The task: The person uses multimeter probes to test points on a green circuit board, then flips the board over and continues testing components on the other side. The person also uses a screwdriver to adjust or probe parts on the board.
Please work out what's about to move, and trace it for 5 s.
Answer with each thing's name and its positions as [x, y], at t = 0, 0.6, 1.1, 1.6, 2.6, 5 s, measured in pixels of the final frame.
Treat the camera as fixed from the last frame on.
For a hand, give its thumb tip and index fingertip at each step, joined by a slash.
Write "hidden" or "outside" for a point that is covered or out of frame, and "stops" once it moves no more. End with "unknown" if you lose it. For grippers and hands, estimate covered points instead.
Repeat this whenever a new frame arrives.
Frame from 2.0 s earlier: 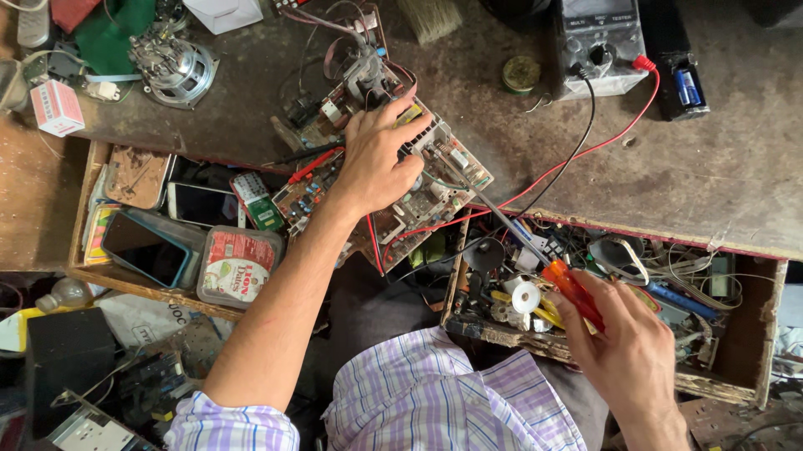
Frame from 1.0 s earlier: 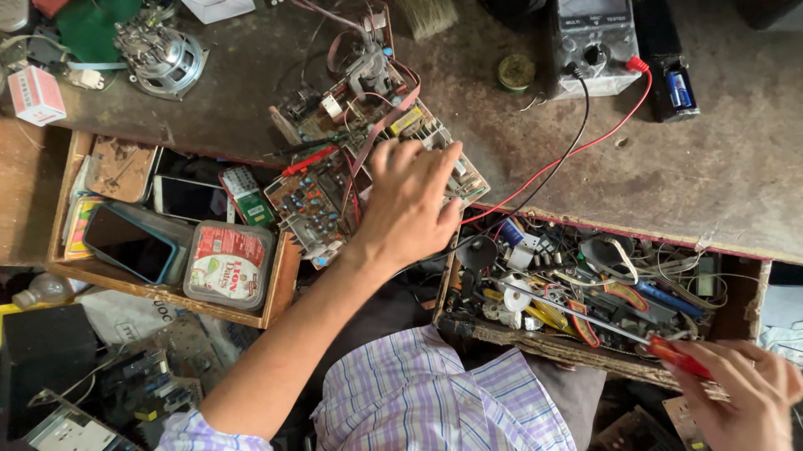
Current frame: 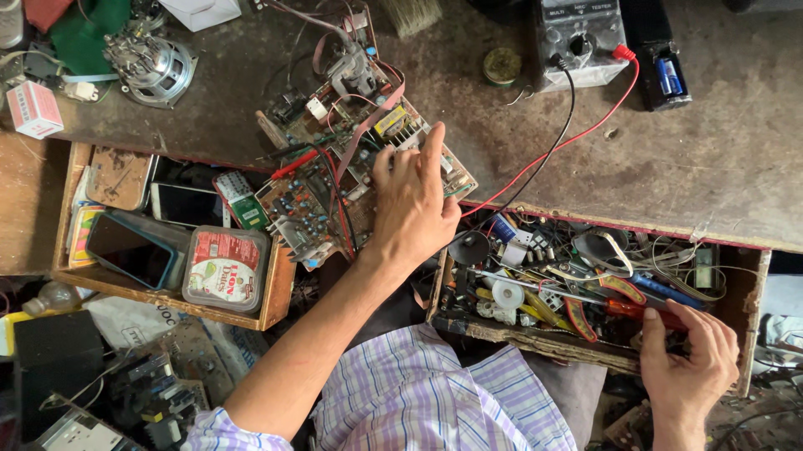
red multimeter probe: [294, 164] [294, 164] [300, 156] [304, 145] [508, 325] hidden
black multimeter probe: [292, 149] [292, 149] hidden hidden [470, 329] hidden
left hand: [450, 198]/[433, 123] [276, 177]/[279, 133] [305, 177]/[290, 156] [286, 160]/[286, 148] [498, 350]/[509, 314] [496, 304]/[487, 280]
right hand: [656, 319]/[670, 317] [656, 322]/[667, 318] [648, 308]/[662, 306] [647, 308]/[660, 302] [506, 348]/[523, 328] [527, 375]/[512, 345]

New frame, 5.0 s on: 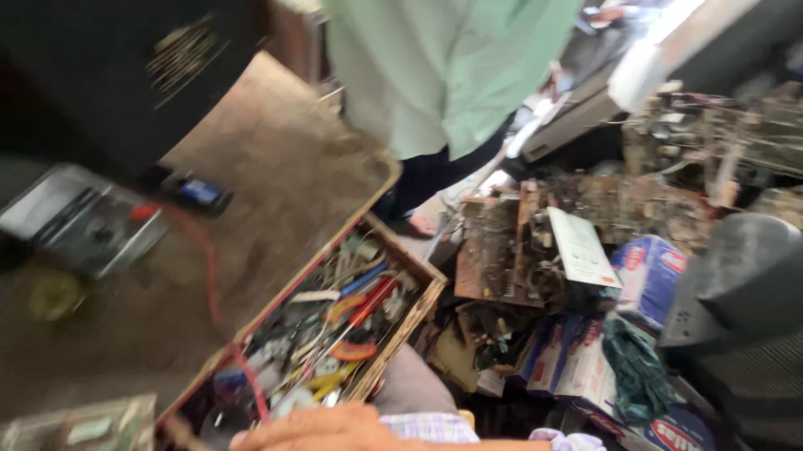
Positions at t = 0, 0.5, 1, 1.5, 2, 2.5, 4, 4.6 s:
red multimeter probe: hidden [342, 327] [220, 281] [216, 301] [214, 310] [217, 307] outside outside
black multimeter probe: hidden outside [128, 395] [130, 401] [132, 410] [127, 413] outside outside
left hand: [256, 425]/[225, 422] outside [149, 392]/[128, 394] [154, 396]/[121, 398] [155, 402]/[126, 405] [153, 401]/[120, 411] outside outside
right hand: outside/[279, 448] [314, 337]/[317, 331] [205, 294]/[199, 287] [202, 316]/[202, 312] [198, 328]/[199, 325] [207, 326]/[208, 324] outside outside

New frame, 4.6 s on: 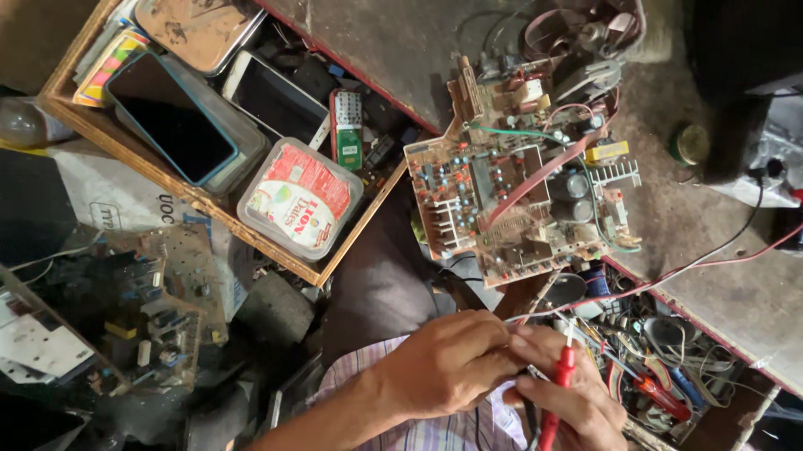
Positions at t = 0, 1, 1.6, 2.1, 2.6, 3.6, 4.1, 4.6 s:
red multimeter probe: [562, 381] [534, 341] [558, 368] [626, 379] [749, 341] [678, 266] [668, 259] [673, 267]
black multimeter probe: [532, 388] hidden hidden [585, 387] [629, 247] [629, 237] [622, 234] [630, 236]
left hand: [502, 380]/[509, 368] [488, 320]/[483, 304] [525, 348]/[532, 339] [578, 388]/[594, 359] [655, 248]/[672, 231] [623, 242]/[649, 232] [619, 242]/[639, 232] [628, 246]/[646, 237]
right hand: [504, 391]/[525, 376] [510, 360]/[485, 328] [554, 369]/[522, 341] [563, 399]/[594, 375] outside/[735, 324] [656, 255]/[666, 252] [649, 246]/[649, 245] [651, 255]/[652, 252]

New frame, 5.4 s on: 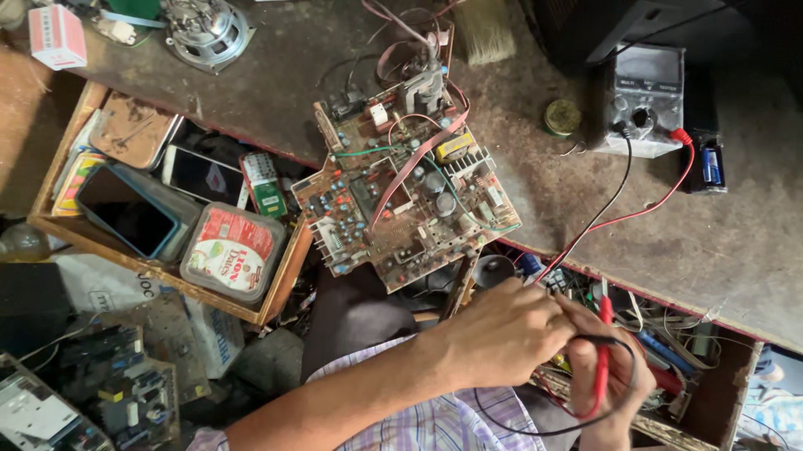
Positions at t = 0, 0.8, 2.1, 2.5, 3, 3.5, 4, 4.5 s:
circuit board with ribbon cable: [401, 188] [402, 177] [368, 149] [358, 149] [362, 128] [360, 135] stops
red multimeter probe: [604, 345] [682, 389] [684, 383] [689, 378] [697, 376] [646, 377] [433, 287] [413, 270]
black multimeter probe: [571, 333] [660, 371] [668, 365] [661, 366] [672, 368] [639, 388] [406, 280] [391, 269]
left hand: [558, 340]/[561, 323] [453, 153]/[456, 121] [398, 175]/[412, 169] [390, 188]/[385, 187] [387, 182]/[379, 181] [337, 211]/[319, 180] [348, 240]/[324, 197] [348, 243]/[328, 197]
right hand: [581, 338]/[585, 317] [666, 366]/[661, 360] [665, 369]/[659, 364] [661, 364]/[665, 365] [661, 371]/[669, 372] [628, 370]/[667, 366] [400, 283]/[410, 287] [383, 268]/[391, 271]

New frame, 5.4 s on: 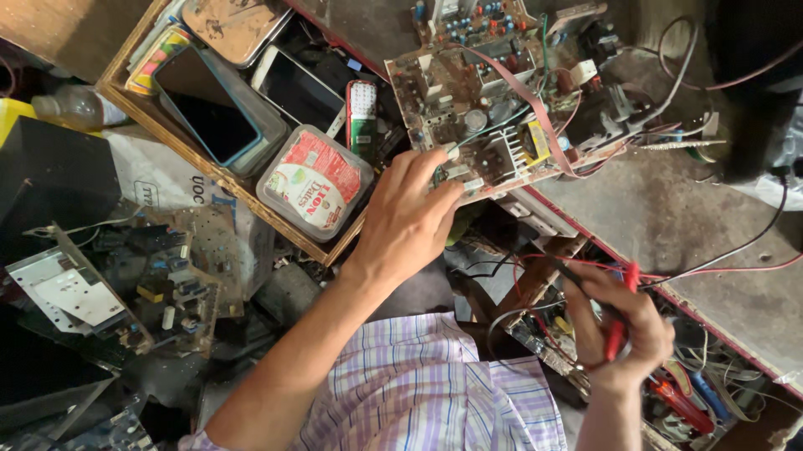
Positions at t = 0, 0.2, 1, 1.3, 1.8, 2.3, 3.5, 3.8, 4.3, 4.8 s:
red multimeter probe: [622, 307] [669, 377] [676, 403] [679, 407] [676, 409] [787, 449] [647, 411] [639, 425] [676, 430] [756, 413]
black multimeter probe: [587, 289] [639, 358] [650, 381] [651, 382] [651, 385] [752, 419] [604, 366] [567, 380] [558, 404] [567, 410]
left hand: [453, 202]/[452, 188] [453, 205]/[448, 193] [461, 197]/[454, 192] [454, 195]/[451, 190] [470, 196]/[448, 204] [525, 288]/[532, 286] [544, 309]/[560, 288] [528, 321]/[543, 308] [521, 338]/[539, 334] [528, 348]/[545, 343]
right hand: [572, 284]/[592, 287] [622, 346]/[637, 360] [637, 376]/[650, 385] [640, 378]/[654, 388] [640, 379]/[654, 387] [755, 430]/[760, 434] [611, 383]/[615, 371] [602, 409]/[609, 386] outside/[686, 352] [705, 403]/[745, 368]

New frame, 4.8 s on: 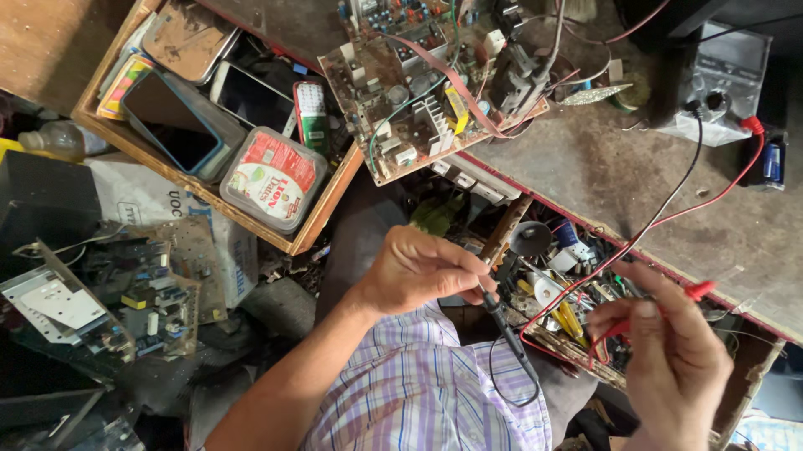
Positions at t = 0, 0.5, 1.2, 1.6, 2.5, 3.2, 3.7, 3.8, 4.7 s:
red multimeter probe: [671, 303] [562, 289] hidden hidden hidden hidden hidden hidden hidden
black multimeter probe: [506, 328] [506, 337] [503, 343] [499, 347] [499, 344] [482, 330] [451, 268] [458, 231] [444, 230]
small glass fuse: hidden hidden [490, 272] [488, 278] [491, 281] [474, 267] [403, 201] [393, 208] hidden
left hand: [467, 279]/[479, 271] [469, 287]/[482, 278] [468, 289]/[482, 280] [468, 293]/[479, 288] [470, 295]/[485, 285] [453, 280]/[467, 272] [396, 224]/[401, 208] [378, 219]/[388, 209] [337, 202]/[298, 154]
right hand: [632, 307]/[655, 265] [541, 289]/[539, 260] [501, 285]/[506, 267] [497, 288]/[500, 275] [502, 287]/[504, 275] [485, 275]/[487, 264] [442, 286]/[442, 286] [445, 257]/[436, 255] [437, 242]/[436, 237]

